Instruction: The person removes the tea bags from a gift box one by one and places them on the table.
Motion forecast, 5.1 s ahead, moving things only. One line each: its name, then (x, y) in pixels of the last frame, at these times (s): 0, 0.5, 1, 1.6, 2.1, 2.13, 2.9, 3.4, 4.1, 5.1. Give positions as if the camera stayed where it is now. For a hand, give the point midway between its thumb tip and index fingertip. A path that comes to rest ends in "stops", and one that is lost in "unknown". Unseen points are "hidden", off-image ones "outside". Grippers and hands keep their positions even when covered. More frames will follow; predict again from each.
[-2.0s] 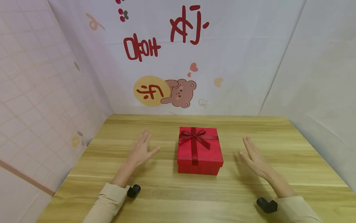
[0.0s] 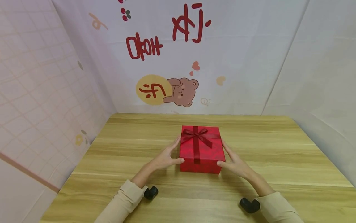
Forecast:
red gift box lid with ribbon bow: (202, 144) (202, 143) (203, 142) (202, 138) (198, 134) (197, 134) (172, 134) (160, 134) (142, 137) (140, 147)
left hand: (183, 148) (184, 148) (185, 146) (184, 142) (178, 138) (177, 138) unknown
right hand: (220, 151) (220, 150) (220, 148) (221, 144) (216, 140) (215, 140) (192, 139) (179, 140) (161, 142) (157, 155)

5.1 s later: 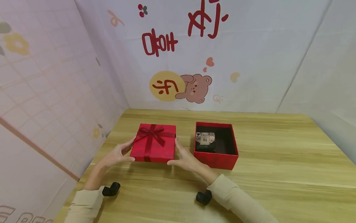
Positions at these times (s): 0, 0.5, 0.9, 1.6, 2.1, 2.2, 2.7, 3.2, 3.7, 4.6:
red gift box lid with ribbon bow: (154, 142) (156, 146) (157, 149) stops
left hand: (135, 148) (138, 152) (140, 155) (139, 156) (138, 156) (137, 154) (144, 149) (163, 148) (177, 144) (191, 142)
right hand: (171, 150) (172, 154) (173, 156) (172, 156) (173, 156) (172, 155) (172, 148) (198, 134) (211, 128) (209, 133)

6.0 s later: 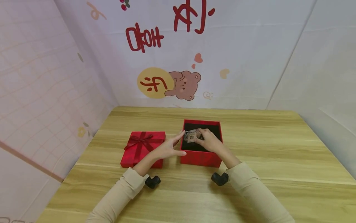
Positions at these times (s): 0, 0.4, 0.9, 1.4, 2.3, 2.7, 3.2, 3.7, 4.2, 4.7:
tea bag with beige label: (192, 138) (191, 138) (191, 137) (191, 137) (195, 133) (201, 130) (209, 129) (219, 131) (226, 132) (229, 134)
right hand: (198, 134) (197, 134) (193, 137) (192, 137) (200, 133) (207, 130) (215, 129) (226, 131) (232, 132) (235, 135)

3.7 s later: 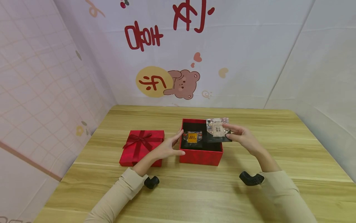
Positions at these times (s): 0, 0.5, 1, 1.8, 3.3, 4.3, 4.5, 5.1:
tea bag with beige label: (218, 130) (225, 132) (228, 133) (238, 135) (233, 142) stops
right hand: (225, 131) (231, 132) (234, 134) (245, 136) (240, 141) stops

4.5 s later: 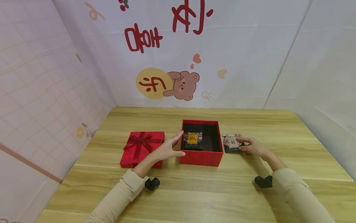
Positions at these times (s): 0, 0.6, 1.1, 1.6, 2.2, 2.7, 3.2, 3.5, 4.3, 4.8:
right hand: (238, 144) (240, 143) (245, 141) (244, 133) (233, 128) (225, 127) (218, 126) (213, 127) (201, 132) (199, 135)

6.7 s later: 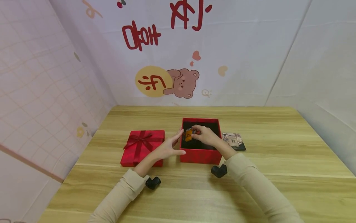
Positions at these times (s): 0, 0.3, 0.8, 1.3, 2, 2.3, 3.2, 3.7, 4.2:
tea bag with yellow label: (190, 136) (189, 135) (192, 132) (197, 126) (217, 125) (227, 126) (254, 130) (259, 137) (259, 140)
right hand: (192, 132) (192, 132) (196, 128) (204, 122) (225, 122) (235, 123) (263, 127) (268, 134) (268, 136)

